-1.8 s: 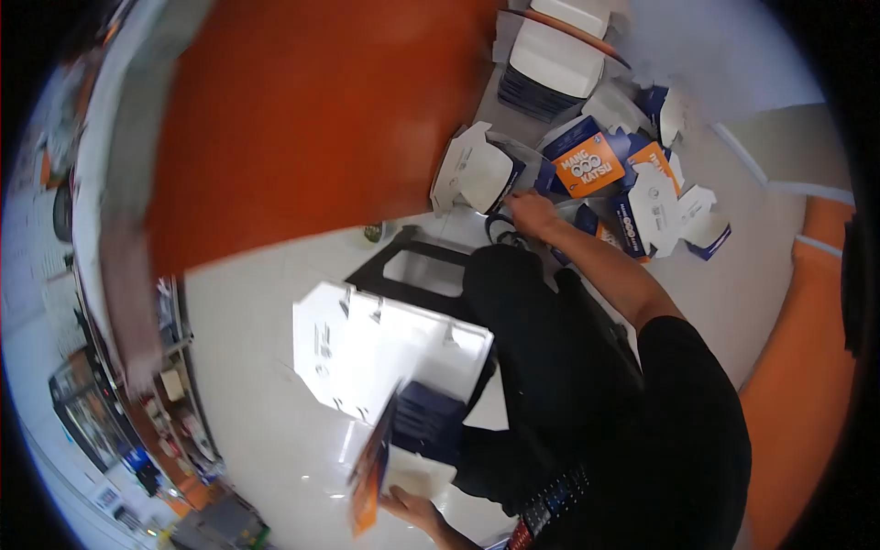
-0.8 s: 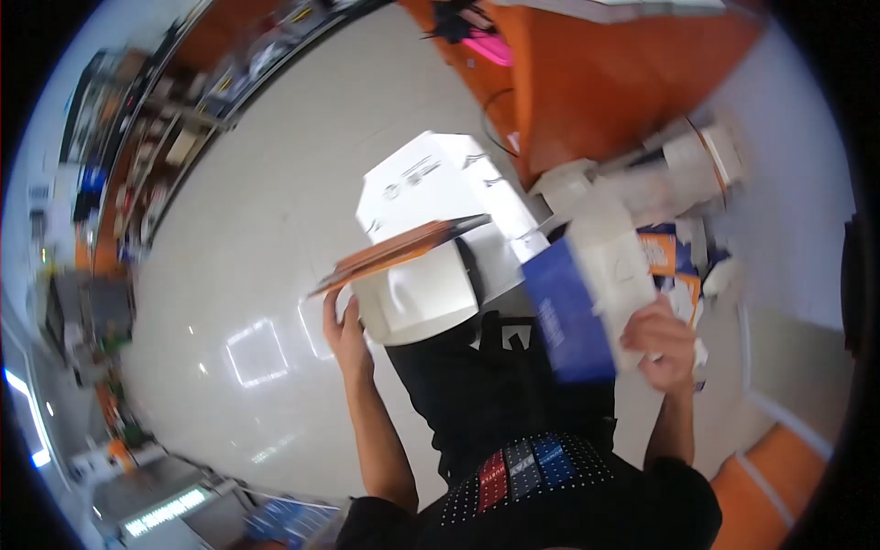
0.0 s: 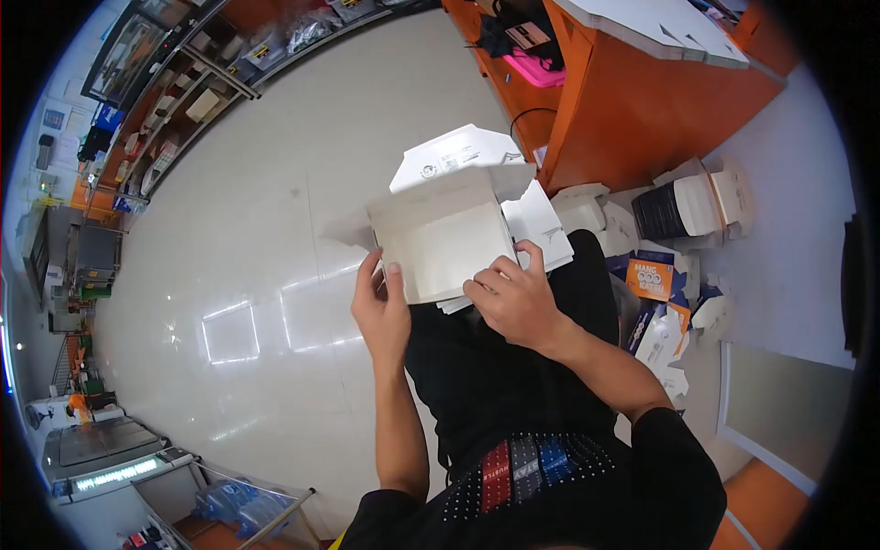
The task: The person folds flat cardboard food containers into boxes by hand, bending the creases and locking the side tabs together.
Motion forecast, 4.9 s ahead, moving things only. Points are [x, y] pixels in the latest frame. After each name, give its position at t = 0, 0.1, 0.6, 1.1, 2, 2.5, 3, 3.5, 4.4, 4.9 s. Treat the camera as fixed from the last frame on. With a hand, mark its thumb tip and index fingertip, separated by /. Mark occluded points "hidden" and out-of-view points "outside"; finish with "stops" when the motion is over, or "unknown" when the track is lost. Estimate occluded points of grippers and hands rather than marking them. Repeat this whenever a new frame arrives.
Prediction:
stack of nested navy and orange food boxes: [443, 261] [444, 262] [445, 252] [497, 231] [499, 251] [496, 254] [499, 249] [496, 255] [452, 242] [440, 250]
navy and white folded food box: [440, 241] [442, 239] [442, 230] [446, 223] [455, 217] [454, 217] [456, 225] [452, 239] [452, 249] [441, 253]
left hand: [391, 266]/[384, 251] [393, 263]/[386, 244] [390, 266]/[384, 246] [481, 247]/[506, 234] [484, 238]/[501, 235] [481, 236]/[496, 237] [496, 284]/[503, 260] [493, 293]/[501, 285] [445, 269]/[433, 245] [385, 276]/[376, 262]
right hand: [481, 293]/[473, 289] [481, 291]/[474, 286] [488, 288]/[482, 283] [482, 302]/[481, 297] [507, 218]/[508, 210] [507, 217]/[509, 212] [505, 230]/[502, 222] [519, 288]/[516, 280] [490, 251]/[506, 248] [500, 247]/[502, 250]

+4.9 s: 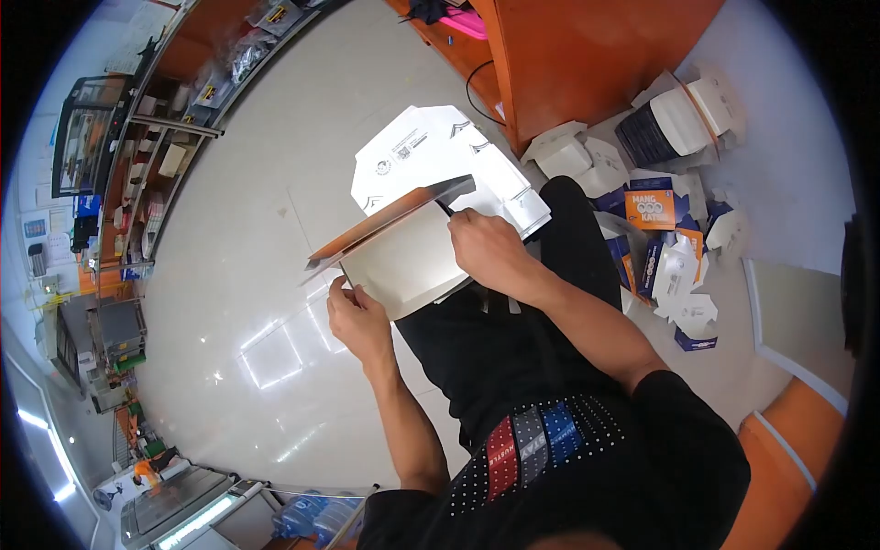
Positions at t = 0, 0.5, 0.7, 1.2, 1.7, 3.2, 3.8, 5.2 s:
stack of nested navy and orange food boxes: [401, 252] [411, 244] [411, 262] [403, 275] [410, 248] [448, 250] [444, 244] [443, 240]
navy and white folded food box: [401, 256] [408, 254] [396, 279] [370, 306] [403, 265] hidden hidden hidden
navy and white folded food box: [602, 166] [602, 166] [602, 166] [602, 166] [639, 155] [371, 242] [379, 230] [383, 233]
left hand: [358, 290]/[346, 279] [353, 289]/[342, 276] [357, 284]/[356, 275] [349, 283]/[343, 292] [346, 293]/[338, 286] [415, 251]/[431, 234] [420, 237]/[440, 229] [451, 262]/[450, 249]
right hand: [460, 232]/[464, 234] [461, 229]/[476, 234] [576, 174]/[578, 180] [594, 213]/[599, 208] [673, 225]/[676, 219] [445, 226]/[456, 206] [444, 207]/[437, 194] [477, 257]/[477, 253]

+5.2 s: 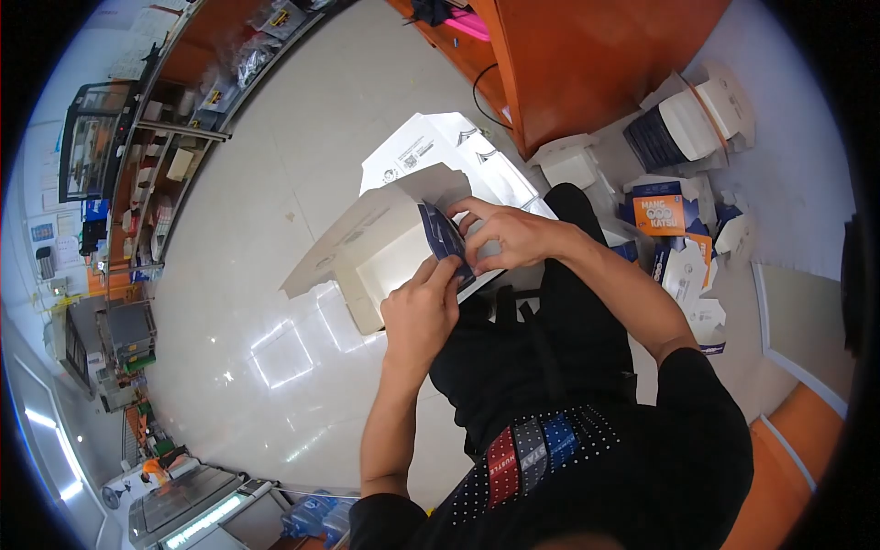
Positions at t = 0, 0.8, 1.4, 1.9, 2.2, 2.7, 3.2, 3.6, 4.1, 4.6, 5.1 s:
stack of nested navy and orange food boxes: [447, 258] [405, 266] [400, 266] [404, 273] [392, 286] [414, 263] [387, 284] [388, 290] [389, 297] [389, 303] [408, 303]
navy and white folded food box: [388, 250] [394, 266] [395, 268] [379, 293] [361, 302] [387, 282] [385, 286] hidden hidden hidden hidden
navy and white folded food box: [622, 242] [622, 242] [622, 242] [622, 242] [618, 252] [632, 243] [573, 302] [404, 325] [396, 292] [383, 265] [355, 268]
left hand: [456, 279]/[455, 266] [453, 296]/[446, 252] [408, 318]/[409, 318] [367, 316]/[349, 307] [360, 319]/[344, 309] [362, 311]/[330, 304] [603, 337]/[551, 257] [368, 348]/[353, 311] [335, 337]/[346, 300] [349, 313]/[339, 303] [414, 267]/[425, 240]
right hand: [482, 272]/[482, 268] [464, 268]/[469, 262] [456, 260]/[464, 255] [614, 203]/[619, 206] [620, 278]/[633, 252] [669, 253]/[669, 243] [604, 316]/[588, 286] [467, 461]/[443, 438] [443, 358]/[423, 263] [401, 327]/[401, 238] [423, 288]/[420, 233]

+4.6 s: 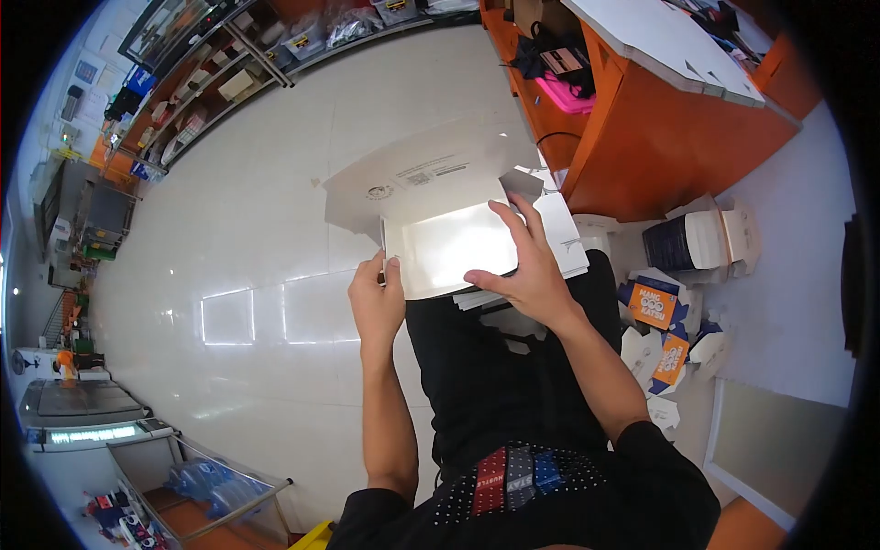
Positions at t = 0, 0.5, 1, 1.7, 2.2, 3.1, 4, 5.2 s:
stack of nested navy and orange food boxes: [451, 261] [481, 261] [502, 248] [495, 250] [497, 242] [474, 235] [445, 243] [412, 246]
navy and white folded food box: [443, 234] [432, 218] [441, 215] [444, 220] [446, 215] [454, 230] [439, 233] [375, 240]
navy and white folded food box: [639, 355] [639, 355] [639, 355] [639, 355] [639, 355] [639, 355] [639, 355] [627, 333]
left hand: [395, 261]/[383, 251] [498, 233]/[523, 212] [479, 231]/[499, 220] [477, 227]/[494, 221] [495, 274]/[509, 249] [492, 278]/[493, 230] [378, 253]/[370, 236] [392, 258]/[368, 259]
right hand: [464, 281]/[494, 207] [504, 252]/[505, 213] [505, 233]/[511, 216] [503, 215]/[507, 212] [504, 235]/[499, 226] [506, 245]/[513, 231] [490, 233]/[496, 224] [620, 324]/[618, 320]

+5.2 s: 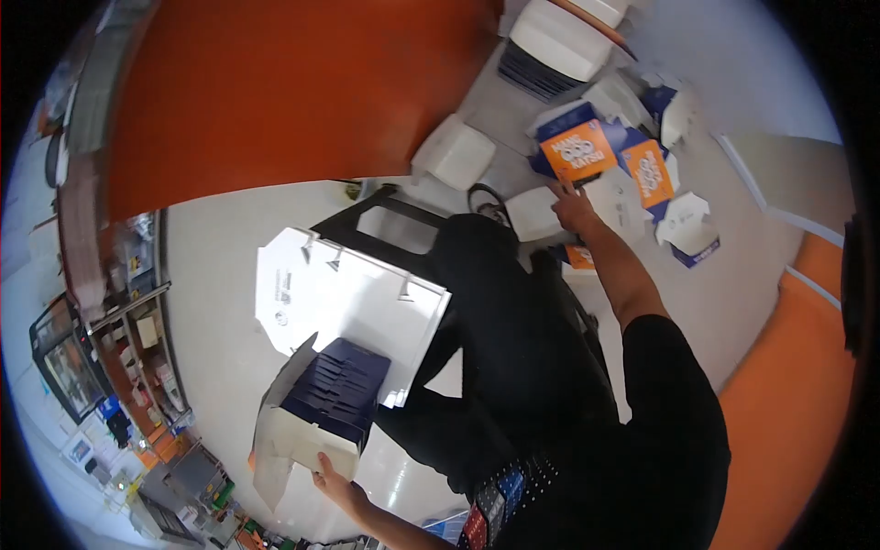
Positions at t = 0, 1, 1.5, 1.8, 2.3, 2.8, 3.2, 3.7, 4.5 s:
stack of nested navy and orange food boxes: [323, 406] [292, 473] [325, 446] [342, 431] [330, 465] [340, 446] [341, 439] [336, 440] [324, 433]
navy and white folded food box: [303, 437] [293, 475] hidden hidden hidden hidden hidden hidden hidden
navy and white folded food box: [577, 209] [528, 317] outside [287, 509] outside [265, 541] [264, 523] [262, 520] [279, 514]
left hand: [318, 452]/[314, 449] [348, 485]/[318, 477] [306, 490]/[291, 480] [300, 471]/[290, 462] [311, 472]/[297, 469] [300, 468]/[304, 458] [307, 454]/[312, 442] [346, 472]/[330, 462] [361, 453]/[345, 439]
right hand: [562, 211]/[557, 203] [654, 234]/[642, 240] [247, 539]/[241, 549] [296, 507]/[274, 510] [332, 467]/[310, 443] [309, 416]/[296, 404] [312, 404]/[298, 399] [322, 412]/[312, 407] [354, 432]/[339, 428]

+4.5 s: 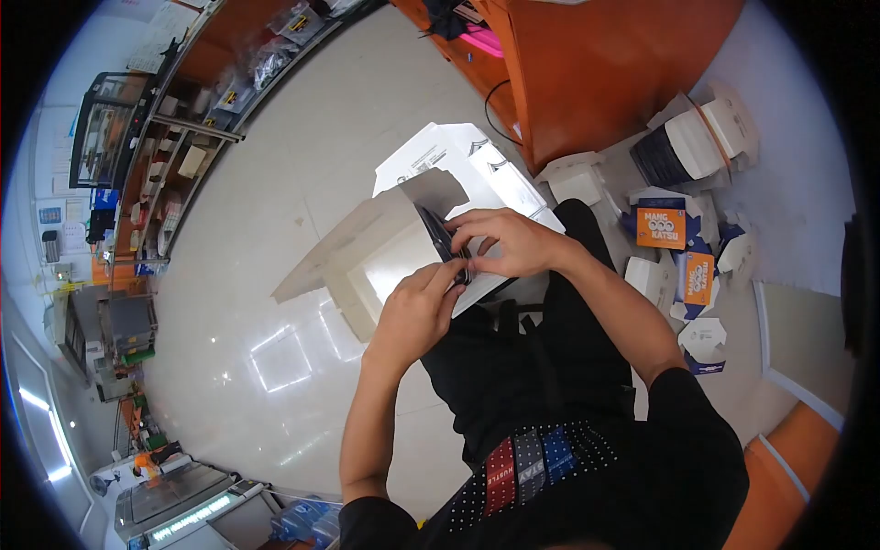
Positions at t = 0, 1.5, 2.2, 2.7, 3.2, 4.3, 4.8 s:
stack of nested navy and orange food boxes: [433, 254] [391, 295] [374, 309] [396, 262] [399, 282] [448, 265] [446, 261]
navy and white folded food box: [385, 254] [350, 314] [329, 339] [393, 264] hidden hidden hidden
navy and white folded food box: [575, 180] [575, 180] [590, 177] [567, 204] [371, 254] [365, 244] [374, 238]
left hand: [461, 288]/[463, 262] [324, 309]/[326, 306] [318, 314]/[303, 324] [346, 318]/[344, 294] [331, 302]/[314, 280] [419, 247]/[437, 234] [447, 296]/[454, 273]
right hand: [471, 264]/[459, 252] [573, 214]/[572, 215] [588, 207]/[586, 205] [547, 348]/[548, 346] [409, 323]/[391, 307] [447, 218]/[443, 208] [460, 252]/[453, 242]

